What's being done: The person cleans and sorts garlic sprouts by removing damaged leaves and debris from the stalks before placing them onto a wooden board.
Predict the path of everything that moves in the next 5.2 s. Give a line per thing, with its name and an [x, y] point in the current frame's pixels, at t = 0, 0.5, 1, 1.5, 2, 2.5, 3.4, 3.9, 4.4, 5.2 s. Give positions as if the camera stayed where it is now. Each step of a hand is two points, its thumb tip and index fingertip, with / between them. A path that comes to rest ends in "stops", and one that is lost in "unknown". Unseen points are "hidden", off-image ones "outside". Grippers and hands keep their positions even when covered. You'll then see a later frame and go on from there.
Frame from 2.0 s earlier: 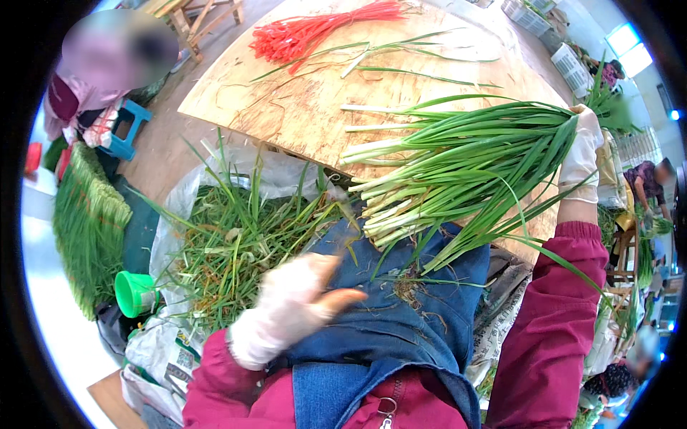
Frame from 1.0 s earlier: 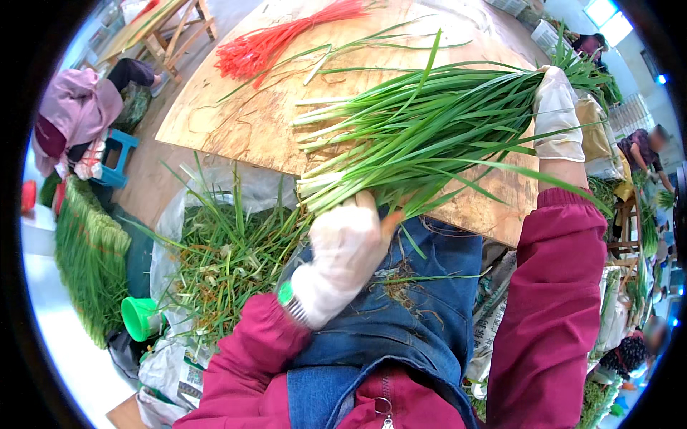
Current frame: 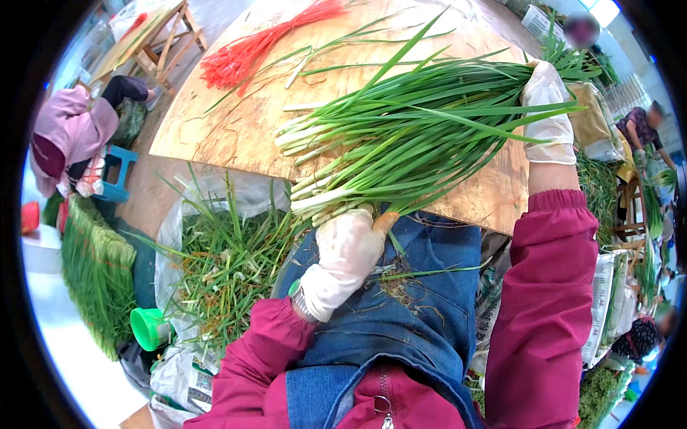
large bunch of garlic sprouts: [413, 137] [419, 139] [425, 140] [429, 141] [432, 142] [436, 142] [424, 147] [439, 146] [440, 150] [432, 158]
left hand: [394, 219]/[371, 225] [213, 306]/[210, 304] [368, 194]/[341, 195] [300, 243]/[301, 241] [343, 232]/[337, 194] [365, 217]/[362, 208] [185, 287]/[182, 284] [368, 217]/[364, 180] [360, 191]/[352, 174] [216, 275]/[212, 274]

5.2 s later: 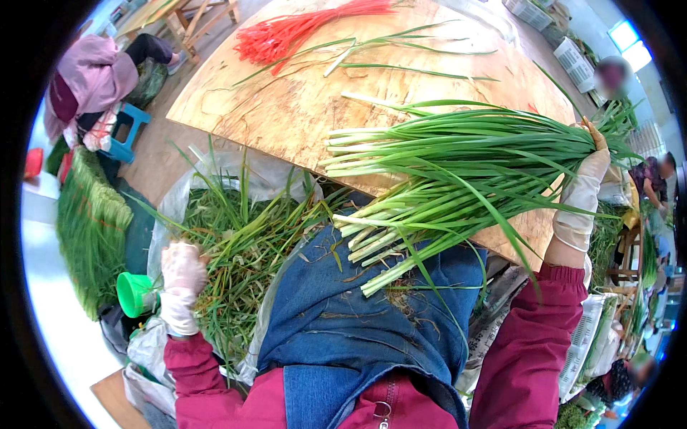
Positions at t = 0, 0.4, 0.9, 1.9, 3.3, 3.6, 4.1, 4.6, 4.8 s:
large bunch of garlic sprouts: [456, 174] [466, 169] [479, 170] [465, 177] [453, 189] [458, 188] [455, 193] [439, 198] [441, 195]
withered yellow leaf: hidden hidden hidden hidden hidden [404, 200] [348, 238] hidden hidden
left hand: [218, 255]/[214, 253] [413, 189]/[399, 179] [426, 188]/[413, 187] [368, 214]/[370, 203] [389, 227]/[388, 205] [396, 205]/[395, 198] [280, 247]/[291, 235] [310, 272]/[320, 262] [346, 235]/[352, 213]
right hand: [588, 126]/[581, 121] [592, 125]/[586, 128] [604, 123]/[597, 128] [595, 127]/[588, 127] [579, 126]/[565, 124] [571, 133]/[562, 134] [583, 113]/[575, 116] [565, 127]/[557, 129] [562, 134]/[551, 128]

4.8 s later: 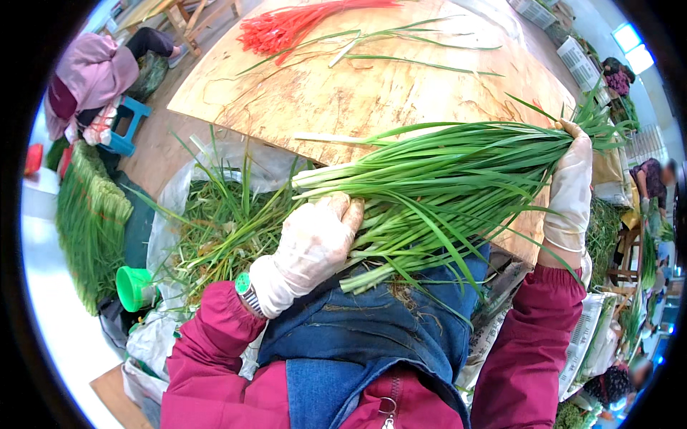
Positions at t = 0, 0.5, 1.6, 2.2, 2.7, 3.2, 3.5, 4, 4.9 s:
left hand: [349, 226]/[355, 205] [238, 272]/[232, 274] [354, 215]/[344, 219] [204, 274]/[203, 266] [366, 218]/[352, 210] [347, 224]/[349, 216] [296, 237]/[292, 238] [319, 233]/[318, 222] [373, 206]/[371, 194]
right hand: [567, 130]/[555, 124] [561, 132]/[554, 136] [573, 131]/[560, 120] [571, 124]/[565, 127] [575, 136]/[561, 127] [575, 118]/[565, 119] [568, 132]/[557, 129] [568, 126]/[561, 129] [575, 138]/[558, 128]

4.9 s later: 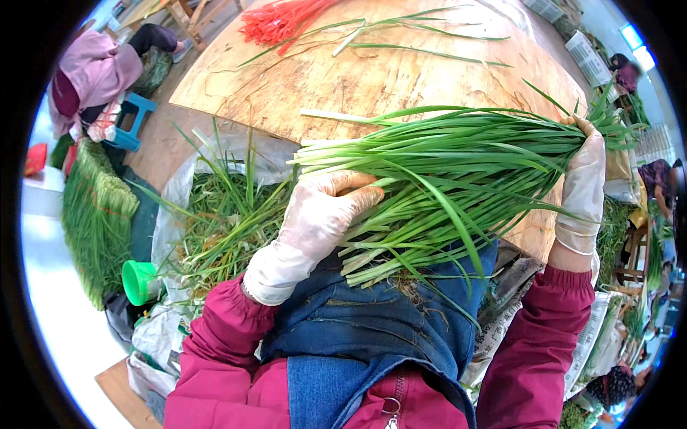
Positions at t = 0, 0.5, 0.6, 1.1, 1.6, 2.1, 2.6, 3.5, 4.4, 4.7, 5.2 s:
large bunch of garlic sprouts: [445, 177] [432, 182] [438, 183] [441, 180] [439, 181] [446, 181] [472, 199] [521, 390] [429, 116] stops
single garlic sprout: [364, 28] [364, 28] [364, 28] [364, 28] [364, 28] [364, 28] [364, 28] [364, 28] [364, 28] [344, 38] [349, 13]
left hand: [378, 198]/[375, 186] [300, 221]/[298, 217] [237, 239]/[235, 239] [345, 226]/[337, 196] [350, 240]/[353, 234] [257, 229]/[259, 213] [391, 242]/[385, 194] [485, 268]/[489, 324] [363, 97]/[350, 96] [337, 59]/[333, 59] [296, 102]/[295, 90]
right hand: [586, 130]/[569, 120] [565, 118]/[557, 119] [568, 126]/[559, 125] [568, 121]/[560, 122] [570, 129]/[554, 123] [579, 125]/[571, 124] [618, 153]/[610, 141] unknown

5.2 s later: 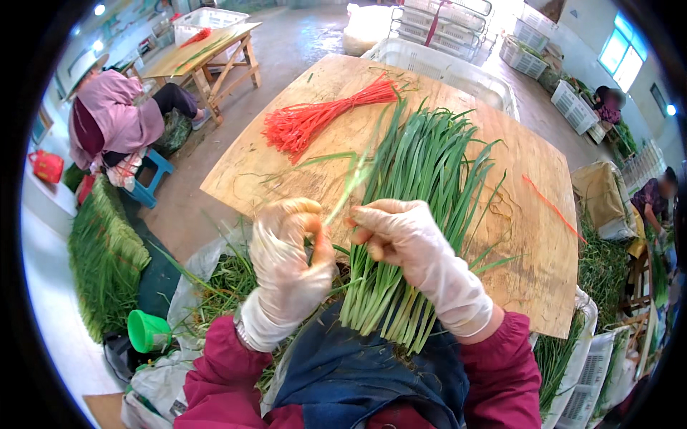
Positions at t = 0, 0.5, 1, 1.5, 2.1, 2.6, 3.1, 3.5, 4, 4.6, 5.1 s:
single garlic sprout: [354, 182] [382, 224] [465, 252] [474, 297] [461, 304] [475, 306] [480, 300] [493, 303] [471, 314] [460, 317] [482, 321]
small handful of garlic sprouts: hidden hidden hidden hidden [430, 283] [440, 290] [437, 291] [458, 300] [445, 296] [445, 299] [461, 304]
left hand: [316, 229]/[316, 225] [368, 239]/[367, 233] [243, 280]/[243, 266] [395, 309]/[391, 301] [402, 322]/[405, 312] [432, 315]/[429, 314] [425, 321]/[415, 306] [424, 322]/[412, 306] [422, 326]/[420, 306] [417, 293]/[413, 291] [439, 319]/[429, 309]
right hand: [359, 210]/[354, 225] [375, 268]/[374, 270] [464, 286]/[453, 272] [454, 322]/[447, 321] [419, 321]/[413, 319] [437, 329]/[426, 327] [442, 325]/[430, 321] [456, 341]/[443, 332] [426, 342]/[419, 330] [408, 345]/[417, 327] [436, 348]/[438, 327]

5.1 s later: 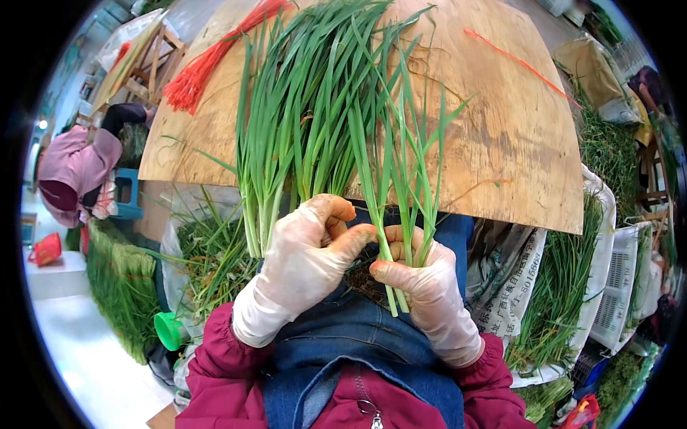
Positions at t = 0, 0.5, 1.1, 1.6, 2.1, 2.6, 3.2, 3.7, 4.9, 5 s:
single garlic sprout: [429, 220] [416, 225] [546, 175] [525, 147] [415, 189] [395, 210] [415, 212] [448, 181] stops
small handful of garlic sprouts: [399, 198] [400, 197] [504, 142] [487, 125] [402, 171] [379, 182] [402, 184] [389, 188] stops
thick garlic sprout: hidden hidden hidden hidden hidden hidden [349, 184] [351, 194] [415, 168] [414, 167]
left hand: [364, 226]/[350, 215] [368, 214]/[362, 206] [427, 234]/[400, 216] [391, 223]/[377, 221] [318, 215]/[302, 217] [342, 224]/[328, 227] [353, 204]/[346, 214] [349, 208]/[350, 221] [246, 266]/[244, 254] [276, 259]/[272, 246]
right hand: [374, 266]/[380, 236] [369, 277]/[380, 236] [548, 203]/[473, 156] [523, 158]/[459, 143] [373, 220]/[371, 215] [341, 247]/[342, 225] [362, 245]/[364, 227] [373, 246]/[394, 218] [436, 206]/[414, 205] [434, 206]/[414, 205]

